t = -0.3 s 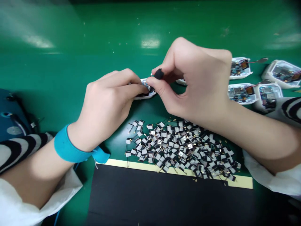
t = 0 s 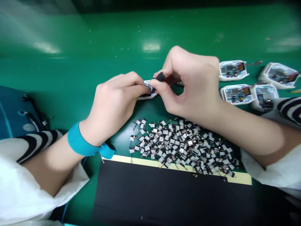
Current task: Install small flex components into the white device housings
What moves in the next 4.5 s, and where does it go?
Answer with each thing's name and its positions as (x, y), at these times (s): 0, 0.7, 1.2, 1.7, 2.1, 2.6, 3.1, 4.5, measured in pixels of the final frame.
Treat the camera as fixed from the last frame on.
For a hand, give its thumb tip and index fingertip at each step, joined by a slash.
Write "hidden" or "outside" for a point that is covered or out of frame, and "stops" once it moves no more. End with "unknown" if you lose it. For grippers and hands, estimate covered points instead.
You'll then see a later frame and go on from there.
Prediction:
white device housing: (148, 90) (149, 92) (141, 97) (143, 97) (147, 97) (144, 93) (142, 92) (146, 87)
left hand: (142, 90)/(148, 93) (138, 95)/(149, 73) (148, 107)/(147, 67) (151, 111)/(143, 65) (151, 109)/(139, 64) (151, 107)/(133, 64) (148, 104)/(128, 67) (149, 93)/(135, 54)
right hand: (151, 80)/(167, 85) (163, 71)/(163, 77) (151, 96)/(151, 96) (146, 90)/(149, 92) (149, 85)/(140, 88) (143, 76)/(141, 81) (154, 85)/(142, 84) (172, 80)/(154, 75)

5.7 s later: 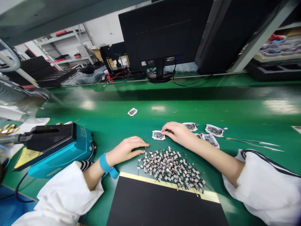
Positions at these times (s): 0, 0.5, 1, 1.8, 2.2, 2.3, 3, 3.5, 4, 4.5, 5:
white device housing: (159, 135) (160, 135) (155, 134) (152, 133) (153, 134) (153, 134) (153, 134) (154, 134) (153, 134) (150, 133) (151, 134)
black stick tool: hidden hidden hidden hidden hidden hidden hidden hidden (164, 128) (161, 129) (155, 131)
left hand: (145, 153)/(152, 147) (148, 148)/(147, 143) (148, 148)/(153, 149) (149, 137)/(152, 136) (151, 136)/(153, 136) (151, 136)/(153, 136) (151, 136)/(154, 136) (151, 136)/(154, 136) (151, 136)/(153, 137) (151, 136)/(152, 138) (150, 138)/(151, 138)
right hand: (162, 132)/(162, 133) (165, 138)/(164, 132) (158, 139)/(157, 131) (153, 139)/(151, 131) (154, 138)/(152, 133) (154, 138)/(152, 133) (154, 139)/(153, 133) (154, 138)/(152, 132) (159, 131)/(156, 129) (160, 131)/(158, 130) (154, 134)/(156, 133)

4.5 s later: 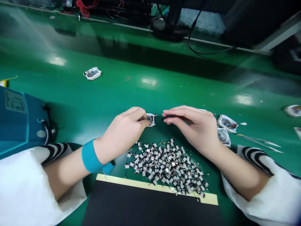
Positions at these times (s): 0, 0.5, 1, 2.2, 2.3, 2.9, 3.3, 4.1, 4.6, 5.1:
white device housing: (149, 120) (148, 122) (145, 126) (160, 123) (160, 123) (158, 127) (159, 133) (162, 127) stops
black stick tool: (169, 116) (160, 118) (155, 120) (171, 117) (170, 120) hidden hidden hidden hidden hidden
left hand: (150, 124)/(149, 124) (147, 125)/(148, 125) (146, 124)/(143, 128) (148, 127)/(156, 100) (152, 128)/(160, 100) (157, 134)/(162, 107) (157, 138)/(161, 114) (159, 135)/(155, 115) (160, 134)/(153, 118) (159, 135)/(154, 117)
right hand: (167, 120)/(164, 117) (155, 122)/(160, 122) (152, 121)/(157, 125) (163, 120)/(162, 118) (160, 122)/(159, 119) (162, 122)/(162, 122) (157, 122)/(159, 124) (159, 118)/(158, 119) (160, 121)/(160, 121) (158, 120)/(159, 121)

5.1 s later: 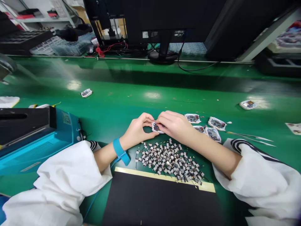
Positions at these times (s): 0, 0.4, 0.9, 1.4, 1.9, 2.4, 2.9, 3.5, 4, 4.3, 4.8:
white device housing: (157, 127) (160, 127) (110, 96) stops
white device housing: (192, 118) (192, 118) (193, 120) (153, 124) (154, 127) (154, 126) (154, 127) (157, 127) stops
small flex component: hidden hidden hidden (143, 135) (149, 129) (151, 128) (153, 128) hidden hidden hidden hidden
left hand: (158, 135)/(154, 121) (160, 134)/(155, 120) (143, 122)/(154, 123) (141, 136)/(146, 133) (150, 130)/(153, 129) (149, 131)/(151, 130) (151, 131)/(154, 131) (153, 131)/(155, 131) stops
right hand: (157, 124)/(158, 124) (158, 123)/(157, 124) (188, 122)/(186, 116) (155, 130)/(149, 119) (153, 136)/(150, 123) (156, 136)/(155, 134) (156, 134)/(153, 123) stops

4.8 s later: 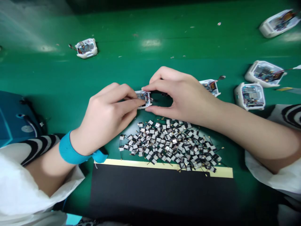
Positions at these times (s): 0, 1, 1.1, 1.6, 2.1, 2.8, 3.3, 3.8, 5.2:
black stick tool: hidden hidden hidden hidden hidden hidden hidden (156, 94) (149, 96)
left hand: (141, 108)/(147, 105) (140, 107)/(147, 106) (139, 108)/(147, 106) (137, 108)/(145, 105) (136, 108)/(144, 107) (136, 107)/(143, 106) (135, 107)/(143, 106) (136, 107)/(142, 107) (137, 107)/(141, 108)
right hand: (147, 109)/(143, 93) (148, 109)/(144, 93) (148, 109)/(144, 93) (172, 78)/(156, 74) (161, 94)/(151, 86) (158, 105)/(148, 98) (163, 98)/(152, 95) (150, 99)/(152, 103) (142, 97)/(157, 107)

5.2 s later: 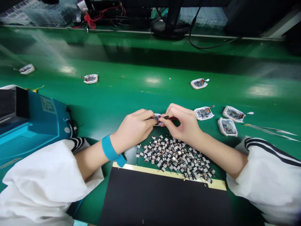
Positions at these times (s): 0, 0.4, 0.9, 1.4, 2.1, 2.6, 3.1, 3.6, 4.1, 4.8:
black stick tool: (166, 117) (183, 103) hidden hidden hidden hidden hidden hidden hidden hidden
left hand: (156, 123)/(156, 124) (153, 122)/(157, 118) (154, 122)/(163, 97) (160, 127)/(162, 98) (159, 126)/(162, 100) (160, 124)/(159, 100) (160, 125)/(158, 101) (159, 125)/(158, 104) (159, 126)/(157, 103) (157, 120)/(154, 99)
right hand: (162, 117)/(171, 124) (174, 106)/(178, 111) (161, 118)/(161, 115) (161, 115)/(163, 117) (161, 117)/(157, 114) (159, 113)/(157, 114) (158, 112)/(158, 113) (159, 114)/(157, 115) (157, 113)/(156, 114) (163, 104)/(154, 106)

